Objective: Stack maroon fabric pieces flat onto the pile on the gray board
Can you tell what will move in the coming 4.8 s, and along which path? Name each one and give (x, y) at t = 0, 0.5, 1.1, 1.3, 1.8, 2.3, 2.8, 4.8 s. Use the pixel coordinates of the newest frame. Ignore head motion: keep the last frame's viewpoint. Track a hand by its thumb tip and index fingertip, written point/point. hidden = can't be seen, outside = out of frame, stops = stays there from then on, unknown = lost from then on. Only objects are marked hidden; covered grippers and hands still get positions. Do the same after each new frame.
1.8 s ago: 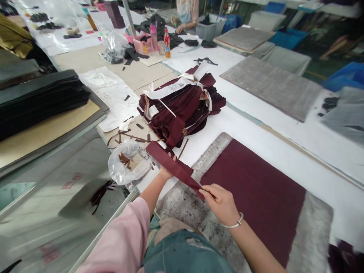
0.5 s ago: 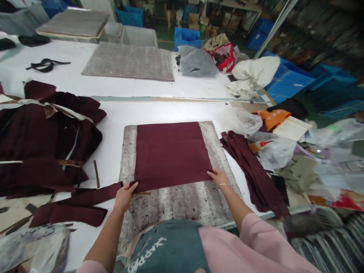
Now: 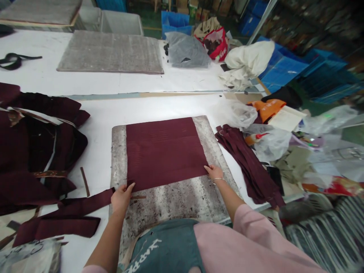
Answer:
maroon fabric strip: (60, 227) (60, 227) (60, 227) (60, 227) (60, 227) (60, 227) (60, 227) (69, 231)
left hand: (134, 183)/(132, 190) (134, 182)/(131, 190) (133, 182)/(131, 191) (133, 183)/(132, 191) (135, 182)/(131, 190) (134, 182)/(127, 184) (134, 182)/(130, 188) (85, 227)/(86, 232)
right hand: (205, 166)/(207, 171) (204, 166)/(207, 172) (204, 167)/(207, 173) (204, 167)/(207, 173) (204, 165)/(205, 170) (204, 166)/(210, 173) (185, 179)/(187, 167) (188, 199)/(186, 192)

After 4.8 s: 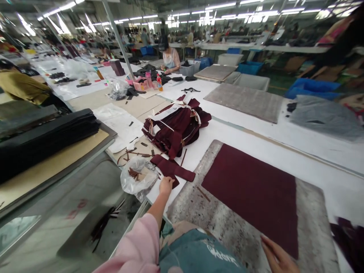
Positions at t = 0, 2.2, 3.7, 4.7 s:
maroon fabric strip: (168, 173) (197, 174) (216, 210) (238, 205)
maroon fabric strip: hidden (163, 174) (175, 180) (175, 180)
left hand: (173, 179)/(173, 182) (175, 176)/(179, 177) unknown
right hand: (261, 244)/(257, 236) (217, 170)/(215, 164) (272, 238)/(269, 241) (293, 245)/(294, 255)

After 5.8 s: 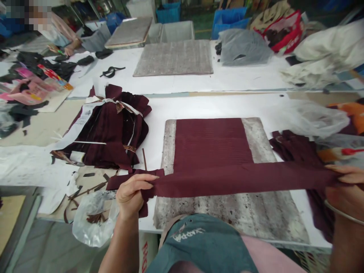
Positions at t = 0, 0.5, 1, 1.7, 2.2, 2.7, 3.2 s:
maroon fabric strip: (239, 179) (207, 184) (250, 173) (235, 196) (219, 179) (220, 173) (207, 210)

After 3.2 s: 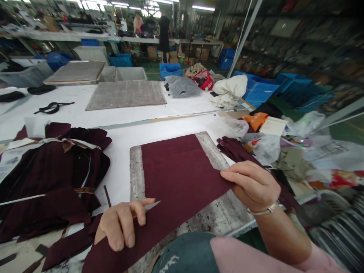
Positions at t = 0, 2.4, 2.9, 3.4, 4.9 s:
maroon fabric strip: (171, 216) (281, 246) (310, 235) (224, 201) (185, 189)
right hand: (230, 178)/(222, 175) (332, 184)/(330, 182) (341, 179)/(350, 183) (264, 174)/(260, 174) (214, 175)/(219, 179)

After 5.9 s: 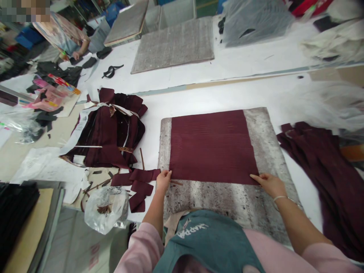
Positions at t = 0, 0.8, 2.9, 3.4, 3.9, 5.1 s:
maroon fabric strip: (213, 177) (205, 175) (217, 171) (217, 171) (217, 171) hidden
maroon fabric strip: (140, 195) (140, 195) (140, 195) (138, 202) (144, 194) (136, 218)
left hand: (171, 171)/(170, 176) (172, 171)/(170, 175) (191, 182)/(184, 170) (152, 182)/(154, 179) (138, 188)/(140, 189) (133, 212)/(146, 217)

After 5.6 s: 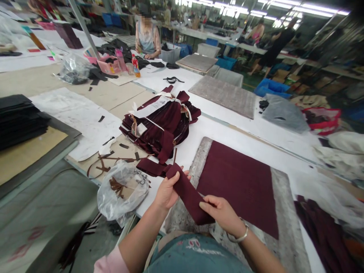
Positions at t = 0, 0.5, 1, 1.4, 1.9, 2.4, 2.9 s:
maroon fabric strip: (188, 193) (195, 190) (212, 205) (216, 214) (202, 214) (199, 206) (192, 199)
maroon fabric strip: hidden hidden hidden hidden (182, 194) (183, 188) (193, 208)
left hand: (180, 173)/(182, 169) (193, 182)/(197, 173) (189, 192)/(207, 187) (188, 195)/(209, 191) (191, 209)/(205, 219) (188, 191)/(185, 175) (188, 200)/(186, 180)
right hand: (199, 205)/(202, 211) (212, 208)/(207, 198) (226, 215)/(216, 200) (215, 212)/(212, 202) (203, 206)/(205, 216) (205, 203)/(209, 207) (212, 200)/(205, 197)

